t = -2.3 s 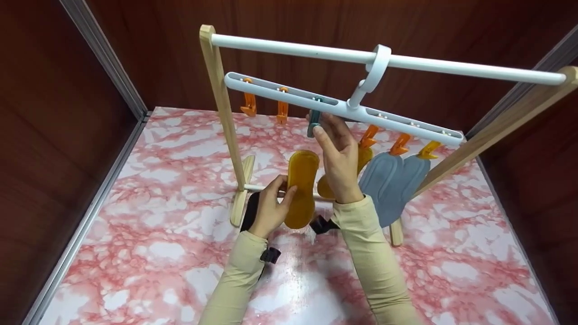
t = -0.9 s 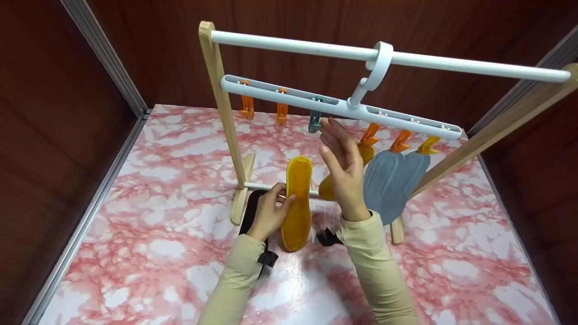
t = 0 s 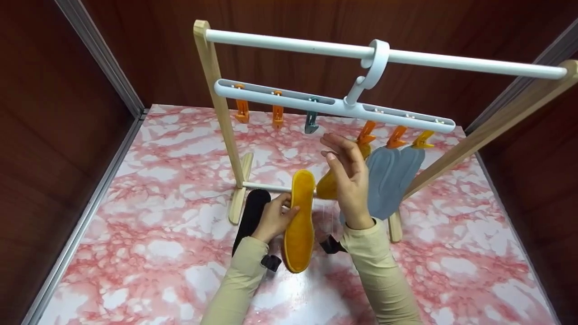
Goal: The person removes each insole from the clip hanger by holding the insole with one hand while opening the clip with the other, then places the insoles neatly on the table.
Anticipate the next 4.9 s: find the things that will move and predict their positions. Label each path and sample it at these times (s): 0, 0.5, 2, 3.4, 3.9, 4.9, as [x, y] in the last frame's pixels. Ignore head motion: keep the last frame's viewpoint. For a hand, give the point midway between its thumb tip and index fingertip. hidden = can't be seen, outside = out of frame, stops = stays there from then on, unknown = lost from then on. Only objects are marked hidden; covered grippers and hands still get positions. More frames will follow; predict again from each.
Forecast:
yellow insole: [300, 221] [300, 228] [303, 242] [303, 243] [306, 251] [306, 251]
yellow insole: [331, 181] [331, 181] [331, 181] [331, 181] [331, 181] [343, 169]
left hand: [302, 203] [302, 209] [303, 220] [298, 215] [314, 197] [342, 175]
right hand: [333, 144] [337, 146] [343, 146] [348, 148] [355, 148] [369, 151]

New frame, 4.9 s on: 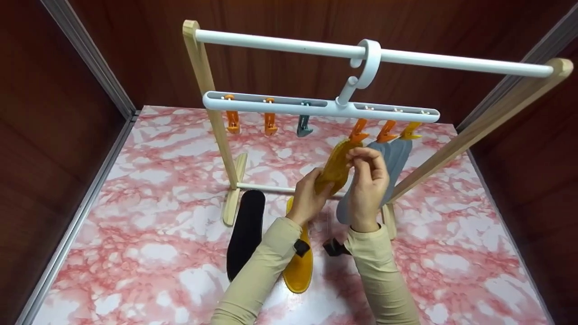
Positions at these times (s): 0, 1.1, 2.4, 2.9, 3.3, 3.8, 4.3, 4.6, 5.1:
yellow insole: [336, 169] [333, 178] [337, 186] [336, 185] [337, 185] [333, 188] [326, 193] [322, 195] [315, 201]
left hand: [336, 174] [327, 181] [338, 183] [340, 176] [341, 174] [336, 179] [330, 182] [328, 184] [321, 186]
right hand: [362, 151] [367, 134] [367, 127] [366, 128] [368, 127] [367, 124] [371, 124] [371, 124] [371, 133]

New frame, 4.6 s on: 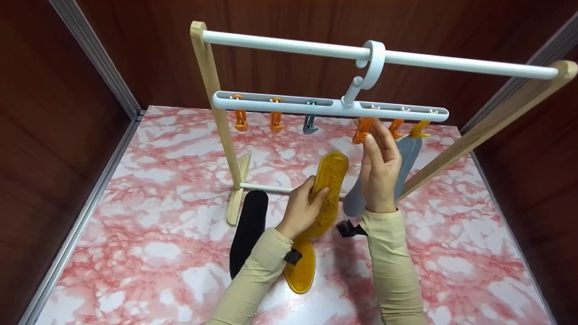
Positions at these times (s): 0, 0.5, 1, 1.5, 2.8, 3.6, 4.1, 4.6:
yellow insole: [326, 194] [317, 200] [309, 204] [308, 216] [304, 237] [307, 235] [308, 238] [315, 227]
left hand: [331, 184] [324, 186] [320, 193] [317, 200] [308, 211] [305, 216] [301, 225] [299, 213]
right hand: [376, 124] [375, 133] [374, 141] [378, 142] [379, 148] stops

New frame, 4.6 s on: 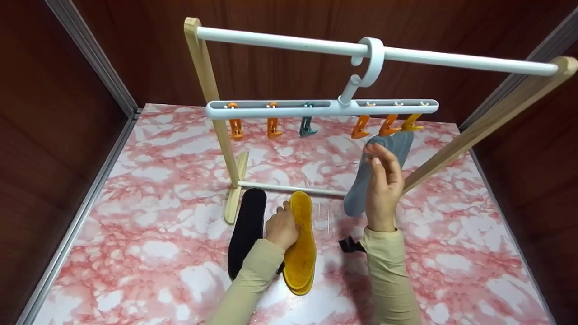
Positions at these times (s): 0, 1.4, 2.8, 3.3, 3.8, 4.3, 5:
gray insole: [361, 181] [361, 181] [380, 180] [380, 181] [381, 183] [379, 187] [377, 189]
left hand: [297, 211] [356, 183] [366, 190] stops
right hand: [380, 149] [389, 150] [397, 150] [400, 143] [403, 137] [406, 132] [403, 129]

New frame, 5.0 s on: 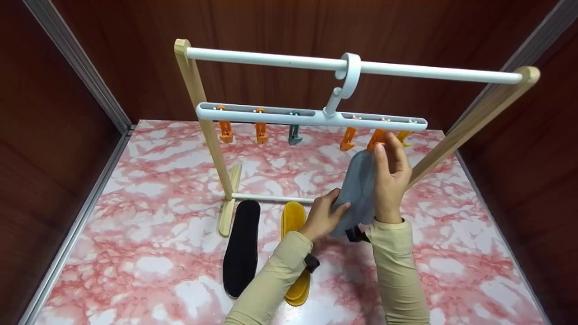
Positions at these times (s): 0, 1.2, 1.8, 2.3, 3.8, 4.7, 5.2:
gray insole: [356, 193] [349, 197] [340, 203] [337, 213] [334, 242] [335, 252] [335, 253]
left hand: [354, 198] [346, 202] [341, 207] [339, 211] [337, 240] [337, 248] [333, 241]
right hand: [387, 137] [386, 136] [386, 139] [386, 141] [394, 149] stops

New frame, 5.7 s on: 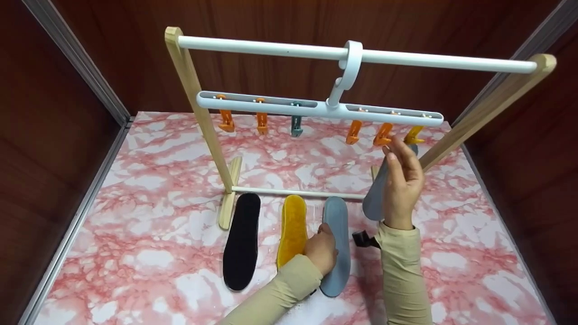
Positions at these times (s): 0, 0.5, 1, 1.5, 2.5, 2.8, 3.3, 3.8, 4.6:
gray insole: [377, 190] [377, 190] [377, 190] [377, 190] [377, 190] [392, 183] [396, 183] [396, 186] [393, 190]
left hand: [335, 237] [334, 232] [336, 234] [337, 233] [365, 204] [379, 196] [384, 188] [383, 194] [383, 196]
right hand: [398, 145] [399, 145] [400, 145] [402, 145] [416, 148] [424, 152] [428, 154] [429, 147] [426, 139]

